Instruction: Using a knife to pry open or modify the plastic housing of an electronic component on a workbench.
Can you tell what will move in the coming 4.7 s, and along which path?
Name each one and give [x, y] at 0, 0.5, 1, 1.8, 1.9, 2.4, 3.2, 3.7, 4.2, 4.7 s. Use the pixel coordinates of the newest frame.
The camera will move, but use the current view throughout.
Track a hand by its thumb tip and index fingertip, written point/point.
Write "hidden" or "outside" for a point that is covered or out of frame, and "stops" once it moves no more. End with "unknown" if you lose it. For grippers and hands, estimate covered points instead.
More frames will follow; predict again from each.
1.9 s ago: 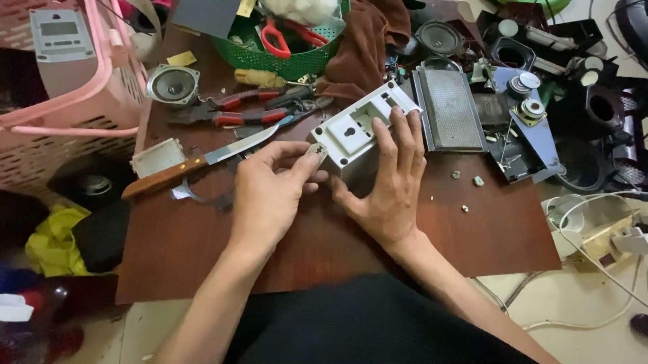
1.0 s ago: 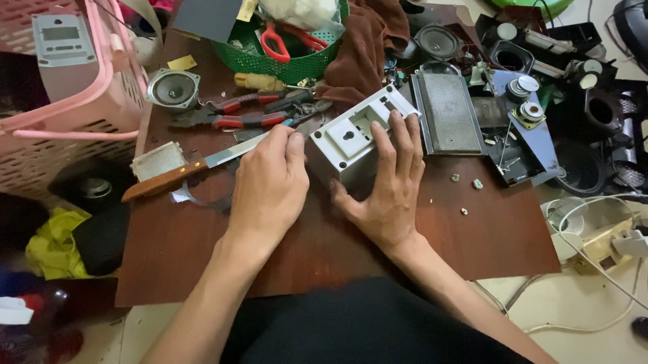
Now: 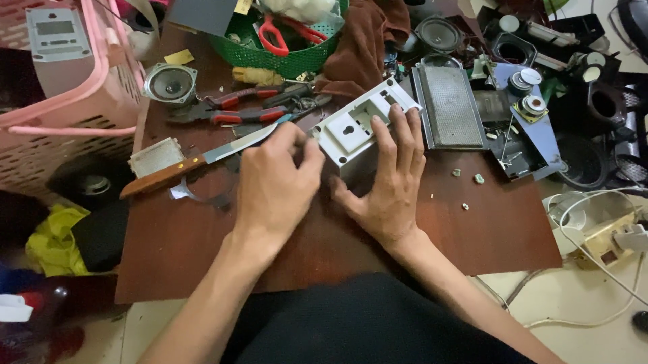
small folded piece of gray sandpaper: [309, 142] [310, 142] [312, 136] [311, 132] [315, 135] [314, 138] [328, 154] [323, 150] [319, 145] [314, 140]
left hand: [313, 142]/[311, 155] [314, 142]/[311, 152] [313, 138]/[307, 151] [314, 131]/[306, 140] [320, 136]/[315, 142] [319, 137]/[315, 138] [336, 154]/[333, 156] [330, 148]/[330, 152] [323, 144]/[325, 144] [315, 139]/[312, 143]

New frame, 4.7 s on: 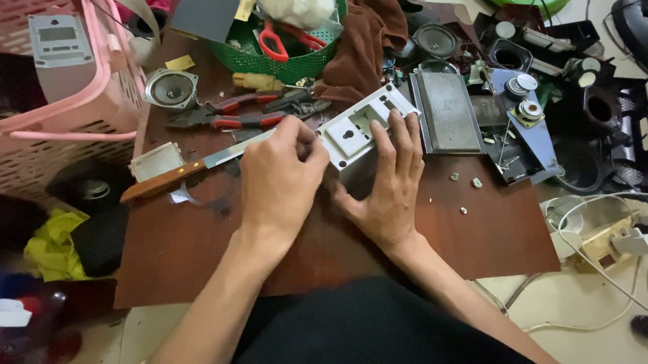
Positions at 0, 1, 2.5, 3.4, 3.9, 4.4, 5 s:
small folded piece of gray sandpaper: [313, 145] [321, 155] [308, 143] [314, 147] [313, 145] [315, 149] [326, 157]
left hand: [314, 144]/[311, 147] [328, 152]/[328, 154] [312, 144]/[309, 147] [321, 147]/[319, 151] [320, 145]/[315, 151] [321, 146]/[321, 153] [335, 154]/[335, 161]

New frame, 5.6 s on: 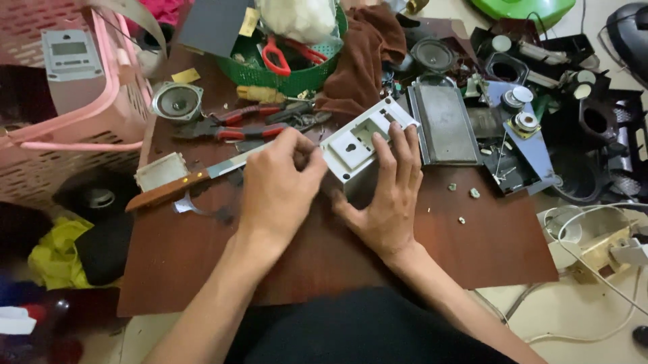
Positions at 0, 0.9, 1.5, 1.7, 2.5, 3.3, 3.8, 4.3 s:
white and silver speaker housing: [366, 146] [366, 147] [365, 146] [365, 148] [368, 155] stops
small folded piece of gray sandpaper: [311, 153] [311, 154] [323, 171] [316, 160] [322, 165] [311, 150] [321, 159] [316, 157]
left hand: [317, 152]/[312, 158] [320, 153]/[315, 157] [334, 169]/[332, 173] [325, 160]/[321, 163] [329, 164]/[325, 172] [314, 150]/[308, 157] [326, 159]/[321, 165] [320, 155]/[315, 160]
right hand: [333, 186]/[376, 137] [333, 188]/[376, 137] [335, 186]/[375, 136] [329, 187]/[364, 138] [338, 183]/[370, 157] stops

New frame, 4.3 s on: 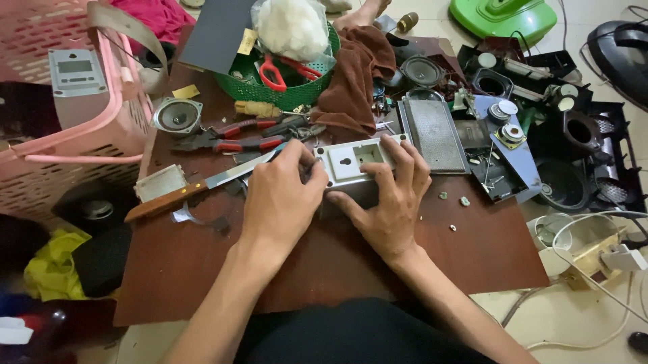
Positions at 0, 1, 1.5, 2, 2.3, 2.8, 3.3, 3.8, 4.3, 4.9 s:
small folded piece of gray sandpaper: [312, 167] [318, 178] [314, 179] [315, 174] [313, 168] [314, 173] [304, 165] [297, 176] [312, 173] [311, 166]
left hand: [315, 165]/[311, 170] [327, 178]/[324, 186] [323, 179]/[325, 188] [324, 175]/[321, 183] [321, 172]/[316, 175] [323, 175]/[319, 182] [313, 166]/[309, 173] [315, 172]/[315, 186] [322, 174]/[318, 184] [322, 166]/[318, 172]

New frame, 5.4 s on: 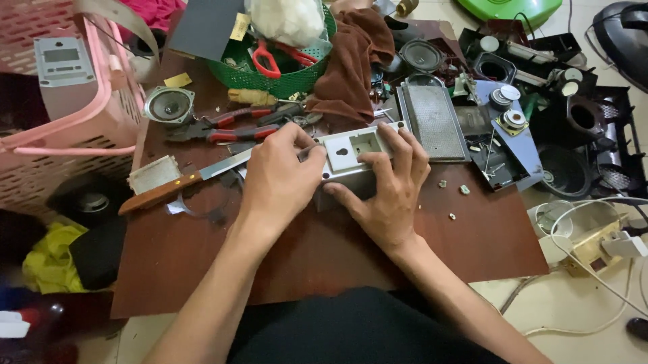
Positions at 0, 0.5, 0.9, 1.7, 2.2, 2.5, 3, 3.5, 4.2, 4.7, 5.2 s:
small folded piece of gray sandpaper: [308, 151] [313, 166] [315, 167] [312, 157] [309, 150] [307, 149] [307, 151] [308, 156] [308, 167] [309, 159] [304, 149]
left hand: [316, 149]/[311, 157] [321, 167]/[318, 174] [320, 167]/[313, 174] [316, 158]/[313, 167] [316, 150]/[312, 158] [314, 147]/[309, 155] [316, 149]/[311, 156] [315, 153]/[311, 159] [319, 167]/[315, 175] [312, 160]/[310, 166] [310, 148]/[306, 154]

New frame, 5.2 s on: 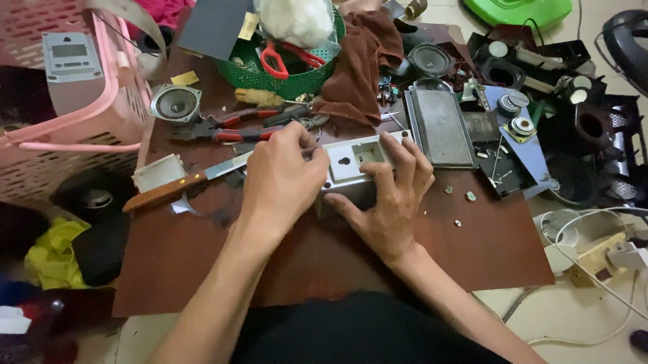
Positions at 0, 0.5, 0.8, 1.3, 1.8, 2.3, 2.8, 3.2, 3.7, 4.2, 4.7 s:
small folded piece of gray sandpaper: [310, 152] [315, 165] [312, 152] [313, 160] [315, 176] [313, 164] [311, 151] stops
left hand: [316, 152]/[312, 157] [318, 166]/[316, 172] [319, 152]/[312, 159] [319, 159]/[313, 170] [320, 175]/[317, 182] [320, 166]/[315, 174] [318, 150]/[312, 156] [318, 157]/[316, 165] [318, 149]/[311, 157] [316, 150]/[311, 158] [318, 156]/[312, 163]

